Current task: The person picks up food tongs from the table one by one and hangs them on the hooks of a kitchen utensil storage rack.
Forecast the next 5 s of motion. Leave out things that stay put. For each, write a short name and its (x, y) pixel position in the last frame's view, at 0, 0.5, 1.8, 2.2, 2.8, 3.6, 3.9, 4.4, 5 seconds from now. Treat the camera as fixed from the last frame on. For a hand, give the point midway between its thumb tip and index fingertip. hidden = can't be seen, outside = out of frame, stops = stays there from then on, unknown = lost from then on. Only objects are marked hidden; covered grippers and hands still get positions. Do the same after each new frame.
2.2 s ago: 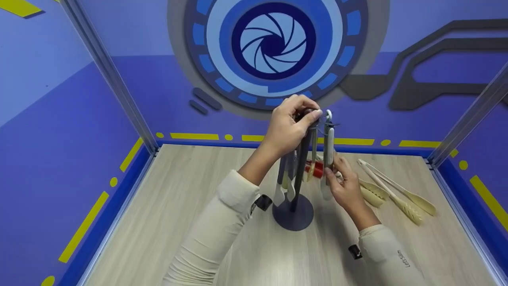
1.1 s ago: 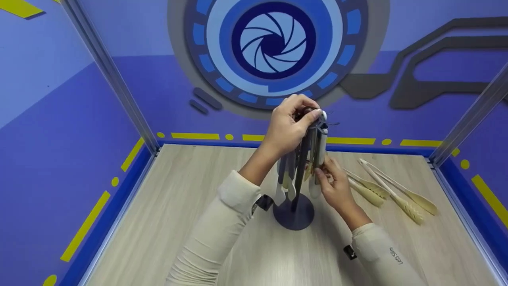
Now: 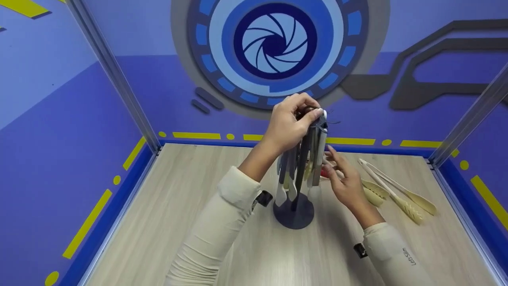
right hand: (329, 160) (345, 161) (313, 164) (312, 168) (313, 165) (317, 165) (316, 175) (318, 182) (332, 179)

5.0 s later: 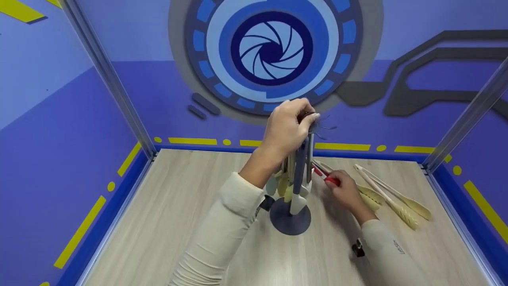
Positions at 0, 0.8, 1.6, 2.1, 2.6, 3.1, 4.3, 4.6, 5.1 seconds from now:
red tongs: (325, 177) (336, 156) (343, 152) (343, 150) (338, 151) (331, 154) (320, 160) (318, 161) (315, 161)
right hand: (329, 184) (345, 177) (352, 174) (351, 172) (347, 172) (336, 176) (322, 184) (317, 184) (316, 184)

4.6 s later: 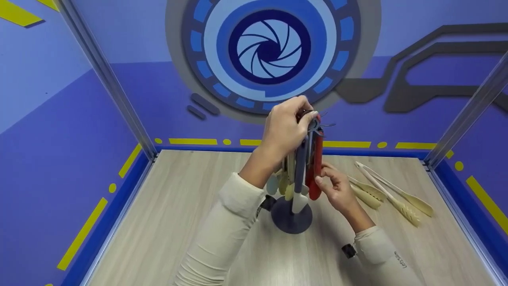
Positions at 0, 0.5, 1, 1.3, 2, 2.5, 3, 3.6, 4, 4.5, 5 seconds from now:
red tongs: (317, 160) (314, 159) (318, 157) (317, 154) (307, 157) stops
cream slotted tongs: (356, 188) (356, 188) (356, 188) (356, 188) (356, 188) (356, 188) (342, 178) (342, 178) (343, 179) (344, 180) (342, 163)
right hand: (317, 182) (316, 182) (317, 181) (317, 180) (328, 174) (345, 173) (347, 181) (345, 186) (346, 186) (347, 187) (348, 179)

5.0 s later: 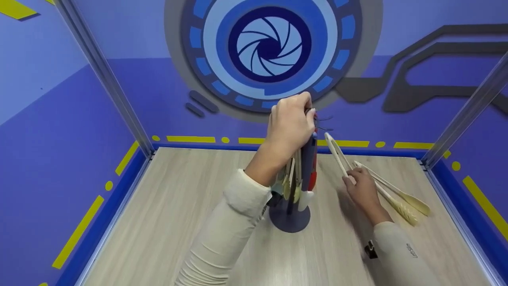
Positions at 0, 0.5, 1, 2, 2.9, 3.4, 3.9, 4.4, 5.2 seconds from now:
cream slotted tongs: (344, 164) (342, 153) (342, 144) (344, 147) (338, 150) (335, 150) (327, 151) stops
right hand: (346, 179) (341, 171) (340, 167) (344, 162) (343, 164) (338, 164) (327, 165) stops

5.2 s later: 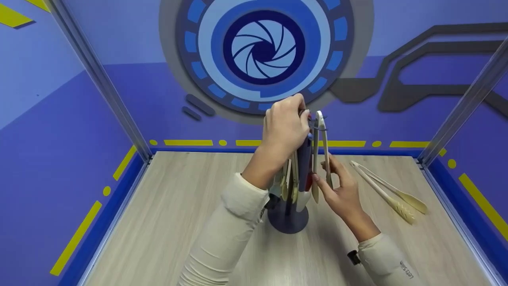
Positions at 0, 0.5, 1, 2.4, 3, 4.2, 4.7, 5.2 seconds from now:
cream tongs with leaf-shaped tips: (388, 191) (388, 191) (387, 191) (386, 192) (386, 192) (381, 175) (366, 162) (357, 158)
right hand: (322, 168) (341, 170) (365, 173) (378, 186) (379, 187) (379, 175) (365, 162) (355, 158)

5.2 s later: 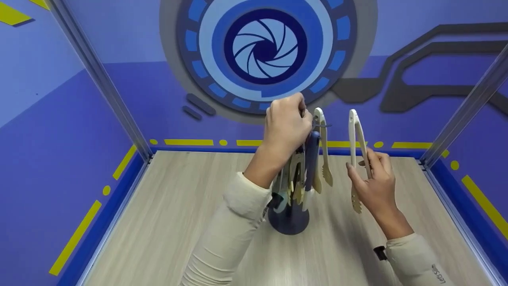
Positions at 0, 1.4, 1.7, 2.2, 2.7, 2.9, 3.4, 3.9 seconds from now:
cream tongs with leaf-shaped tips: (360, 159) (347, 160) (345, 161) (338, 160) (328, 159) stops
right hand: (357, 159) (347, 162) (346, 164) (339, 164) (327, 164) stops

